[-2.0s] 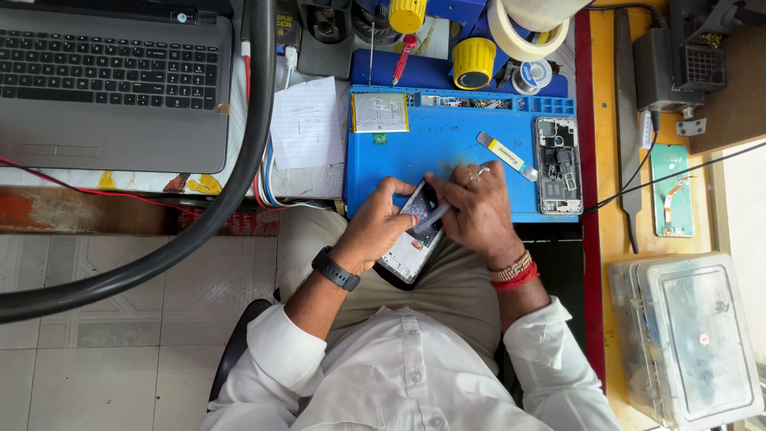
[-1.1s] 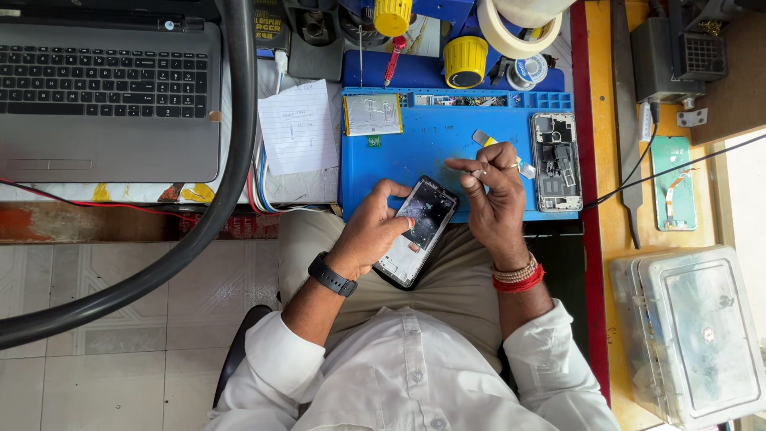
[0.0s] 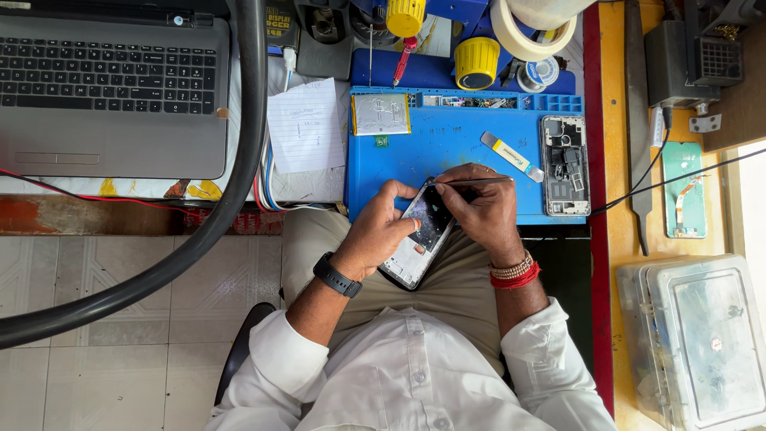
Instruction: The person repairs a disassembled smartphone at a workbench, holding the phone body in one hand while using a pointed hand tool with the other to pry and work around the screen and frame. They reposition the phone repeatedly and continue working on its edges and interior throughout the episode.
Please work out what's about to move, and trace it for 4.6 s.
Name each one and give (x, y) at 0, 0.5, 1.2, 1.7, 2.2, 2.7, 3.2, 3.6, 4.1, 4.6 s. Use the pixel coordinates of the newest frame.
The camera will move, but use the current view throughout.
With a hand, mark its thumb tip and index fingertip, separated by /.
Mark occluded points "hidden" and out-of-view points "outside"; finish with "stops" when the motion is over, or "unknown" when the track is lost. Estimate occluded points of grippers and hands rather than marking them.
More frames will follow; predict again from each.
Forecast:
smartphone display frame: (419, 233) (406, 228) (399, 226) (398, 226) (402, 221) (409, 150) (374, 175) (371, 191) (389, 212) (387, 216)
metal tweezers: (469, 181) (449, 183) (459, 178) (458, 174) (468, 164) (506, 178) (431, 214) (431, 204) (446, 172) (441, 176)
left hand: (418, 222)/(417, 195) (404, 216)/(404, 192) (397, 214)/(398, 190) (397, 215)/(397, 191) (399, 212)/(399, 188) (413, 163)/(418, 149) (368, 172)/(371, 148) (365, 183)/(365, 159) (381, 206)/(389, 180) (377, 209)/(388, 185)
right hand: (439, 187)/(440, 180) (423, 182)/(423, 179) (434, 179)/(435, 177) (430, 179)/(432, 177) (436, 164)/(438, 161) (476, 162)/(482, 160) (440, 211)/(429, 200) (440, 198)/(430, 188) (419, 171)/(417, 167) (424, 176)/(418, 172)

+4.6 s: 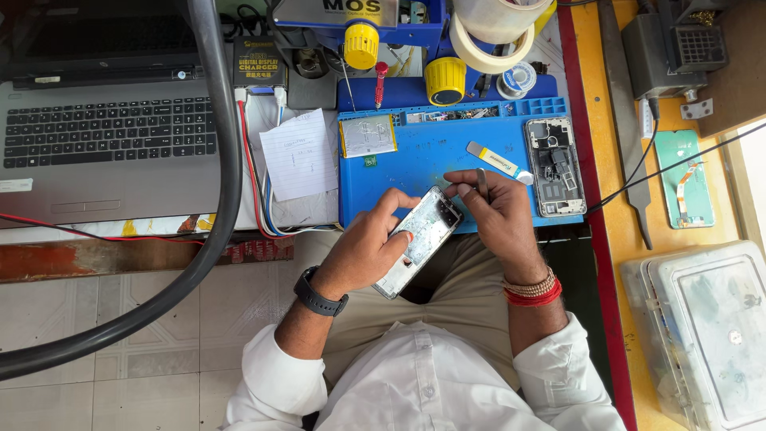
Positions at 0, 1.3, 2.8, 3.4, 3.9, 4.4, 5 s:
smartphone display frame: (418, 242) (425, 192) (445, 199) (458, 199) (462, 195) (472, 193) (476, 188)
metal tweezers: (481, 184) (518, 219) (528, 259) (530, 265) (527, 241) (535, 258) (541, 258)
left hand: (404, 235)/(416, 203) (404, 190)/(373, 159) (442, 161)/(428, 143) (456, 158)/(442, 138) (459, 158)/(446, 136) (467, 157)/(454, 126) (470, 152)/(462, 124)
right hand: (459, 187)/(451, 183) (489, 203)/(483, 209) (497, 248)/(509, 239) (498, 236)/(514, 239) (495, 207)/(510, 212) (508, 236)/(524, 232) (515, 231)/(532, 234)

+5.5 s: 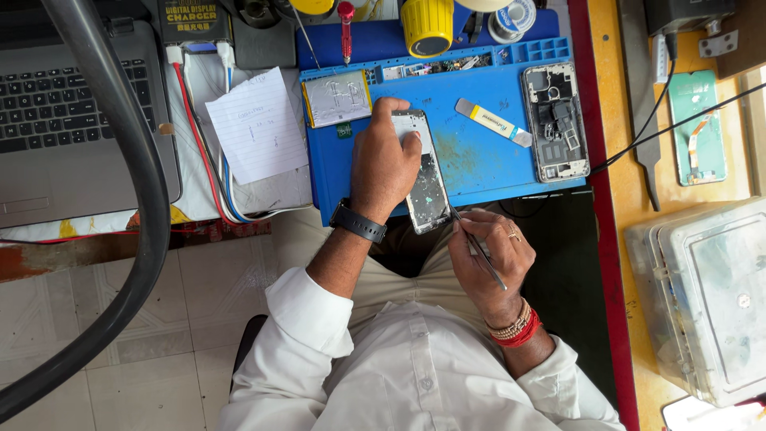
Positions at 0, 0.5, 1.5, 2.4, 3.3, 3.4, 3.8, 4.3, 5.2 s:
metal tweezers: (478, 249) (482, 242) (485, 209) (480, 178) (480, 173) (483, 182) (491, 175) (492, 203) (488, 231)
left hand: (413, 134)/(403, 105) (418, 132)/(408, 104) (424, 129)/(415, 103) (424, 126)/(414, 100) (425, 134)/(415, 108) (425, 134)/(415, 107) (424, 135)/(414, 109) (420, 136)/(410, 110) (419, 144)/(409, 119)
right hand: (459, 221)/(469, 225) (462, 210)/(470, 216) (463, 182)/(472, 187) (456, 154)/(464, 156) (452, 155)/(461, 152) (457, 161)/(466, 157) (456, 159)/(463, 157) (460, 186)/(466, 182) (462, 216)/(467, 212)

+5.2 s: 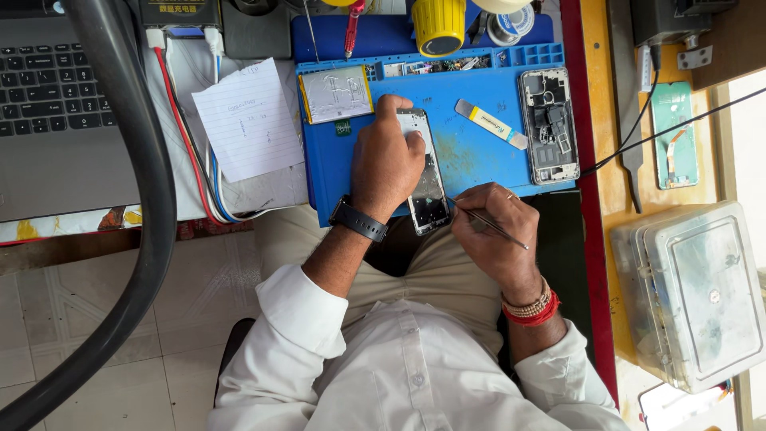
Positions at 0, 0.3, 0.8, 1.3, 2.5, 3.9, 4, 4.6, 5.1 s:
smartphone display frame: (423, 171) (424, 172) (423, 172) (423, 172) (416, 200) (415, 206) stops
metal tweezers: (488, 224) (479, 217) (481, 164) (485, 174) (483, 217) (470, 232) (466, 212) (460, 199) (460, 212)
left hand: (414, 132)/(404, 105) (417, 134)/(406, 107) (415, 133)/(405, 107) (414, 134)/(404, 109) (408, 160)/(402, 136) (407, 167)/(402, 143) stops
right hand: (460, 209)/(466, 204) (456, 199)/(462, 197) (447, 152)/(454, 149) (448, 162)/(455, 158) (450, 205)/(452, 199) (444, 212)/(445, 210) (439, 194)/(442, 194) (435, 183)/(439, 181) (434, 189)/(439, 190)

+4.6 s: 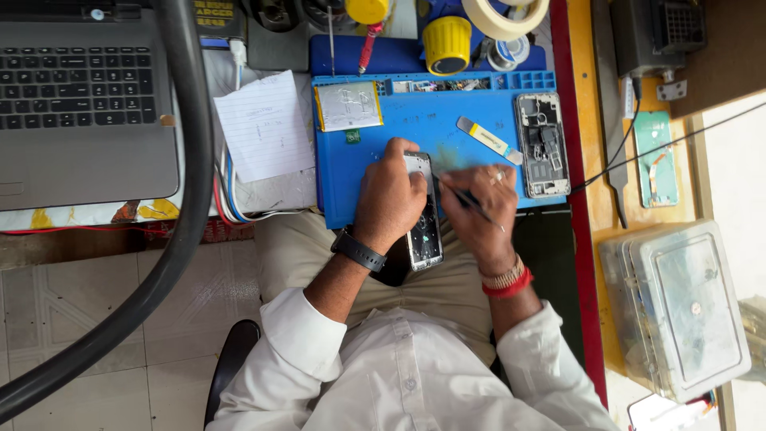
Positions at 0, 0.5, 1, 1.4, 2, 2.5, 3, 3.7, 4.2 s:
metal tweezers: (469, 202) (469, 216) (463, 188) (461, 187) (462, 221) (461, 199) (461, 207) (466, 257) (456, 201)
right hand: (444, 187)/(449, 184) (443, 192)/(448, 193) (439, 173)/(446, 175) (440, 175)/(443, 172) (439, 194)/(446, 195) (438, 180)/(443, 180) (438, 189)/(443, 188) (441, 224)/(445, 226) (434, 184)/(438, 184)

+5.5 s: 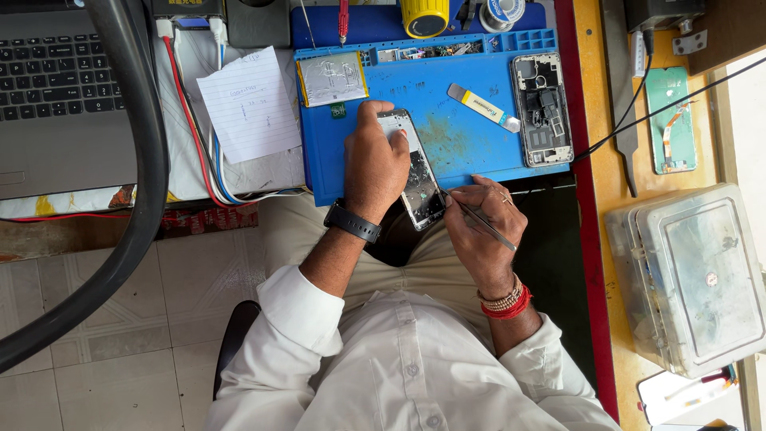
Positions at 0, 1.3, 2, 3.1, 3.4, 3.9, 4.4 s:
smartphone display frame: (410, 170) (421, 174) (422, 173) (427, 177) stops
metal tweezers: (480, 221) (485, 236) (476, 187) (474, 176) (467, 153) stops
left hand: (401, 130)/(386, 105) (412, 134)/(398, 109) (415, 134)/(402, 110) (417, 135)/(406, 113) (421, 136)/(407, 114) stops
right hand: (452, 195)/(458, 199) (458, 209)/(464, 213) (449, 165)/(455, 167) (445, 155)/(452, 157) (440, 137)/(445, 136) (439, 136)/(443, 131) (437, 130)/(444, 125)

